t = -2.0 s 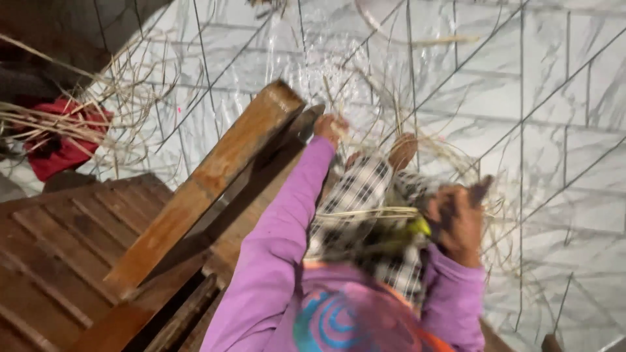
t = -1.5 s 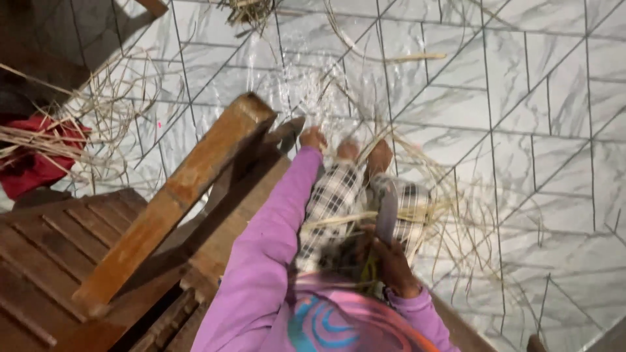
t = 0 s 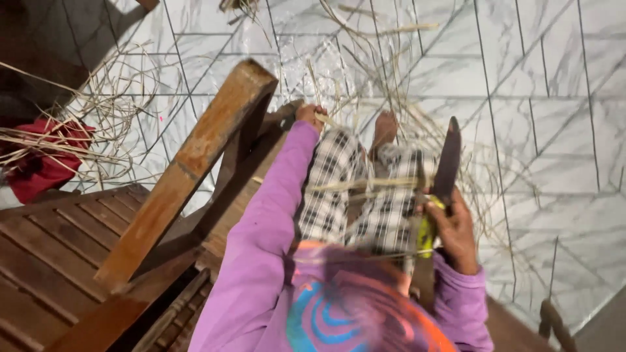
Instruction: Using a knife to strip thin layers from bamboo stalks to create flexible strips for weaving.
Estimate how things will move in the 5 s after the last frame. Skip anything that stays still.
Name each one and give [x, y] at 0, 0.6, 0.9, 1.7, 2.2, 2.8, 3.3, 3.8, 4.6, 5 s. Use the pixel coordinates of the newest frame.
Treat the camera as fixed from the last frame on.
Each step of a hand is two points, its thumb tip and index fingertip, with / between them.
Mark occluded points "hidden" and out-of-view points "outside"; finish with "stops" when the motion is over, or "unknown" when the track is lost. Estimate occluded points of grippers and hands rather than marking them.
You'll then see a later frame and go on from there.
knife with yellow-green handle: [441, 186] [429, 83] [422, 78] [365, 127] [393, 114] [369, 99] [368, 136] [439, 147] [453, 145] [395, 92]
bundle of bamboo strips: [326, 117] [309, 132] [307, 142] [316, 128] [310, 134] [309, 133] [325, 128] [374, 123] [406, 13] [414, 21]
split bamboo strip with wide end: [401, 29] [401, 29] [401, 29] [401, 29] [401, 29] [369, 68] [390, 72] [409, 75] hidden hidden
left hand: [311, 105]/[309, 102] [305, 131]/[303, 134] [307, 144]/[303, 147] [329, 125]/[312, 138] [317, 134]/[320, 139] [316, 128]/[307, 134] [332, 134]/[330, 138] [354, 98]/[357, 103] outside outside
right hand: [429, 206]/[434, 190] [430, 89]/[431, 84] [423, 81]/[424, 78] [358, 130]/[359, 132] [388, 114]/[386, 115] [367, 90]/[367, 96] [360, 137]/[357, 132] [439, 165]/[444, 162] [450, 169]/[461, 158] [401, 108]/[400, 102]

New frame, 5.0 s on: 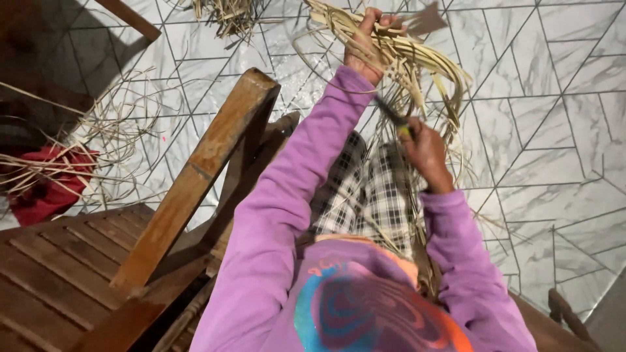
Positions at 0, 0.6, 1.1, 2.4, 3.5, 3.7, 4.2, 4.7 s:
knife with yellow-green handle: [394, 117] [548, 105] [460, 257] [415, 109] [369, 227] [446, 176] [378, 130] [388, 130]
bundle of bamboo strips: [406, 51] [416, 108] [371, 163] [334, 162] [348, 142] [347, 142] [334, 156] [334, 155]
left hand: [367, 11]/[374, 17] [312, 57]/[312, 67] [314, 135]/[308, 115] [312, 116]/[318, 120] [299, 106]/[302, 107] [305, 107]/[308, 109] [326, 109]/[330, 110] [319, 102]/[324, 107]
right hand: [403, 133]/[401, 127] [530, 142]/[533, 131] [467, 270]/[463, 255] [377, 123]/[382, 118] [377, 229]/[368, 218] [415, 191]/[407, 187] [335, 128]/[330, 113] [381, 123]/[374, 115]

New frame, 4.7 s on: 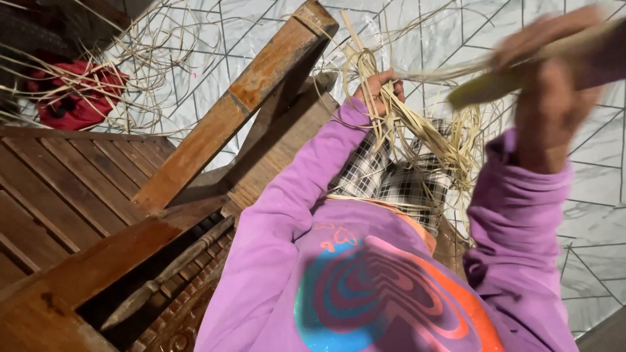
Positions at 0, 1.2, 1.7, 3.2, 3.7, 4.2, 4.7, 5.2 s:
knife with yellow-green handle: [538, 70] [485, 58] [416, 160] hidden hidden outside [465, 71] [448, 77]
bundle of bamboo strips: [411, 117] [405, 121] [398, 113] [419, 130] [423, 131] [443, 131] [436, 121] [434, 126]
long thin bamboo strip: hidden hidden hidden [325, 49] [333, 54] [349, 63] [343, 70] [346, 68]
left hand: [391, 70]/[395, 76] [401, 72]/[404, 71] [395, 63]/[396, 68] [394, 80]/[400, 81] [408, 81]/[414, 83] [428, 83]/[440, 79] [424, 86]/[434, 83] [428, 96]/[444, 77]
right hand: [536, 59]/[523, 53] [459, 77]/[459, 79] [410, 139]/[401, 135] unknown

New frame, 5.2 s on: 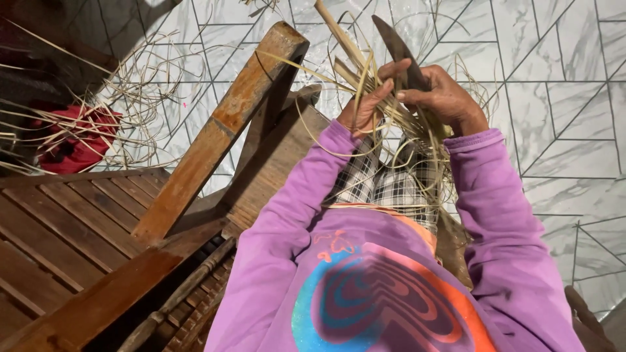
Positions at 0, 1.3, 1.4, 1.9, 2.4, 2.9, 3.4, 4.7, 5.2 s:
knife with yellow-green handle: [407, 66] [465, 50] [465, 49] [466, 47] [478, 43] [447, 75] [439, 85] [386, 51] [473, 24]
bundle of bamboo strips: [401, 115] [421, 125] [421, 124] [424, 126] [419, 131] [410, 136] [392, 130] [370, 130] [378, 138]
long thin bamboo strip: [308, 71] [322, 69] [322, 67] [324, 69] [323, 79] [317, 73] [316, 73] [292, 77] [290, 81]
left hand: [391, 87]/[403, 67] [414, 93]/[416, 88] [414, 95]/[415, 92] [414, 94]/[416, 96] [410, 97]/[416, 90] [399, 88]/[400, 83] [385, 82]/[393, 83] [386, 130]/[395, 132] [364, 98]/[384, 103]
right hand: [403, 99]/[405, 97] [432, 80]/[442, 83] [432, 80]/[440, 79] [432, 77]/[427, 68] [445, 66]/[440, 67] [431, 86]/[431, 72] [426, 93]/[422, 71] [369, 96]/[370, 76] [472, 64]/[462, 56]

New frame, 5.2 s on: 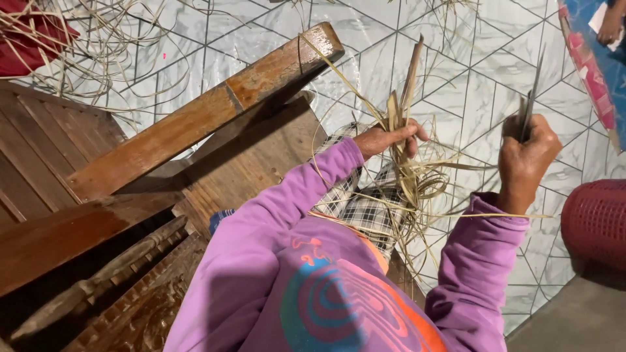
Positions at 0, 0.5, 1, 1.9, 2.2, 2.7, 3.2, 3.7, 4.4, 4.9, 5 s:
knife with yellow-green handle: [528, 108] [460, 108] [491, 103] [456, 128] [457, 121] [450, 125] [468, 114] [438, 133] [428, 122] [503, 110] [507, 111]
bundle of bamboo strips: [409, 166] [420, 157] [426, 159] [426, 156] [424, 155] [423, 154] [426, 153] [411, 161] [393, 169] [430, 165] [434, 166]
long thin bamboo strip: [347, 83] [362, 79] [364, 90] [366, 85] [364, 86] [363, 85] [367, 80] [353, 86] [327, 100] [356, 97] [363, 97]
left hand: [413, 128]/[425, 139] [431, 125]/[427, 120] [437, 146]/[439, 122] [417, 102]/[439, 109] [417, 103]/[440, 107] [413, 97]/[442, 101] [423, 102]/[437, 100] [411, 125]/[418, 127] [366, 131]/[378, 130] [402, 157]/[407, 165] [407, 157]/[408, 170]
right hand: [513, 137]/[510, 128] [426, 125]/[433, 116] [447, 121]/[454, 120] [424, 131]/[429, 135] [417, 132]/[424, 129] [414, 124]/[426, 119] [428, 123]/[435, 128] [407, 141]/[414, 148] [394, 142]/[396, 138] [446, 132]/[450, 124] [453, 136]/[458, 123]

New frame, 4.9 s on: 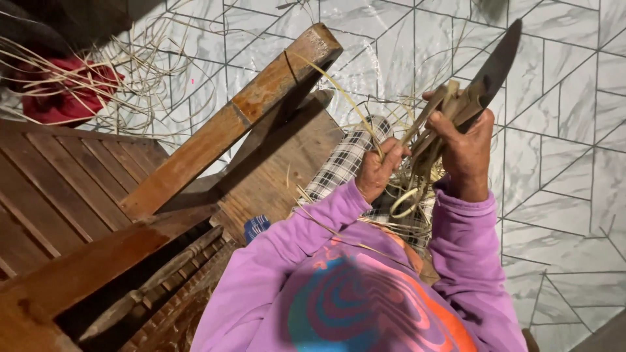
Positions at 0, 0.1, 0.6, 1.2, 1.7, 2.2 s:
knife with yellow-green handle: [486, 83] [488, 84] [516, 91] [597, 97] [601, 176] outside
bundle of bamboo strips: [425, 152] [429, 152] [447, 151] [502, 145] [546, 161] [554, 155]
long thin bamboo strip: [344, 95] [351, 93] [365, 99] [339, 94] [333, 75] [333, 62]
left hand: [400, 146]/[409, 154] [406, 146]/[411, 159] [415, 153]/[419, 165] [368, 92]/[386, 107] [279, 26]/[299, 29] [280, 26]/[296, 20]
right hand: [427, 117]/[434, 107] [433, 120]/[439, 105] [457, 126]/[464, 112] [523, 112]/[532, 103] outside/[625, 134] outside

